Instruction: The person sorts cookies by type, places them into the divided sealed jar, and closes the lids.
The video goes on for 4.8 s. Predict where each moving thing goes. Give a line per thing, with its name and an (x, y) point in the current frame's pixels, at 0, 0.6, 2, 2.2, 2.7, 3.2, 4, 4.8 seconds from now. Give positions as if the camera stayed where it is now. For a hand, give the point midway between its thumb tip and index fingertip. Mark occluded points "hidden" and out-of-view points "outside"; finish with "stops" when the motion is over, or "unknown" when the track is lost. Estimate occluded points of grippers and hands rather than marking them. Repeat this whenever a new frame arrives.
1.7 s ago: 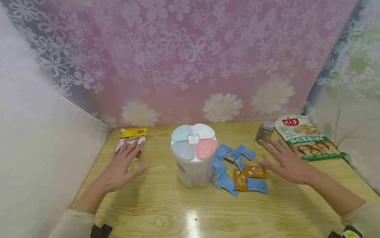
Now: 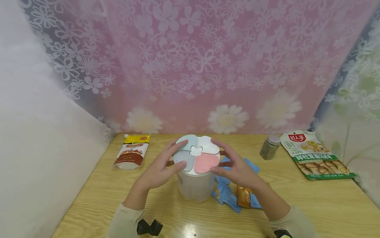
orange cookie packet: (243, 197) (243, 197) (243, 197) (243, 197) (243, 197) (243, 194) (242, 198) (238, 187)
left hand: (191, 151) (191, 151) (185, 141) stops
right hand: (216, 154) (209, 153) (217, 151) (223, 155) (238, 172) (244, 185) (246, 190) (251, 182)

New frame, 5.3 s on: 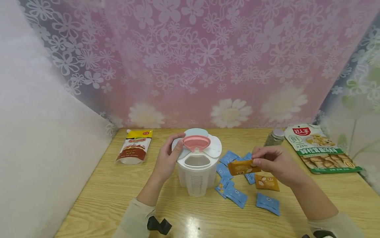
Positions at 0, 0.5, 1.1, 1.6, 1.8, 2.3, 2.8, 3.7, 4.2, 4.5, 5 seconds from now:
orange cookie packet: (244, 167) (226, 154) (203, 157) hidden hidden hidden hidden hidden hidden hidden hidden
orange cookie packet: (267, 183) (267, 183) (267, 183) (267, 183) (267, 183) (267, 183) (267, 183) (266, 183) (267, 182) (267, 182) (266, 175)
right hand: (257, 161) (240, 146) (213, 148) (211, 149) (218, 150) (241, 156) (262, 164) (273, 177) (270, 179) (270, 179) (271, 173)

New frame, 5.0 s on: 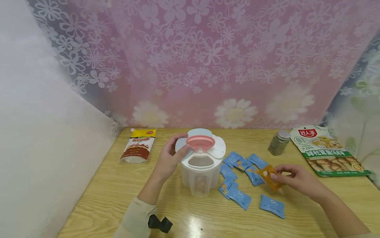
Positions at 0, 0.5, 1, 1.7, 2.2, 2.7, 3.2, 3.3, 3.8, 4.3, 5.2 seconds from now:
orange cookie packet: (271, 177) (261, 176) (251, 166) (221, 148) (202, 151) hidden hidden hidden hidden hidden hidden
left hand: (192, 141) (193, 141) (192, 141) (192, 140) (193, 140) (192, 140) (195, 144) (196, 146) (197, 147) (189, 143) (197, 150)
right hand: (275, 175) (268, 174) (260, 164) (232, 148) (214, 154) (220, 150) (218, 147) (216, 148) (214, 151) (223, 148) (216, 151)

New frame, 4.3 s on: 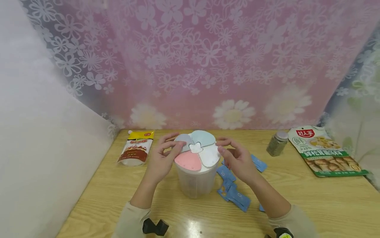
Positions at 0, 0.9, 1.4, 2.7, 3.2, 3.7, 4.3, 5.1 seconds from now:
blue cookie packet: (241, 166) (241, 166) (241, 166) (241, 166) (241, 166) (241, 163) (242, 162) (247, 157)
left hand: (188, 144) (196, 152) (191, 142) stops
right hand: (221, 150) (215, 153) (218, 150) (243, 154) (243, 157) (243, 160) (248, 155) (253, 151)

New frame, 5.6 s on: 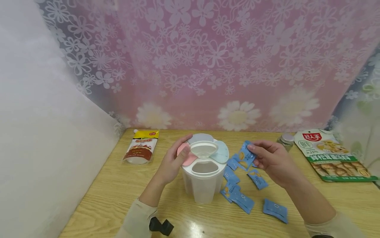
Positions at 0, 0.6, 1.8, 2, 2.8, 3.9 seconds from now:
blue cookie packet: (247, 153) (217, 158) hidden hidden hidden hidden
right hand: (254, 148) (228, 150) (223, 157) (226, 157) (249, 159) (257, 170)

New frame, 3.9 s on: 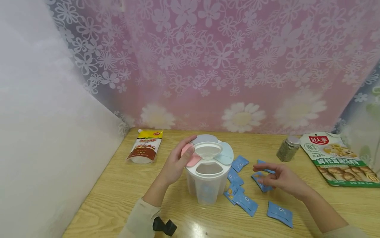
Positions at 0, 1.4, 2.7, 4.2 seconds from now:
blue cookie packet: (262, 182) (263, 185) (255, 172) hidden
right hand: (261, 173) (264, 177) (263, 165) (224, 161)

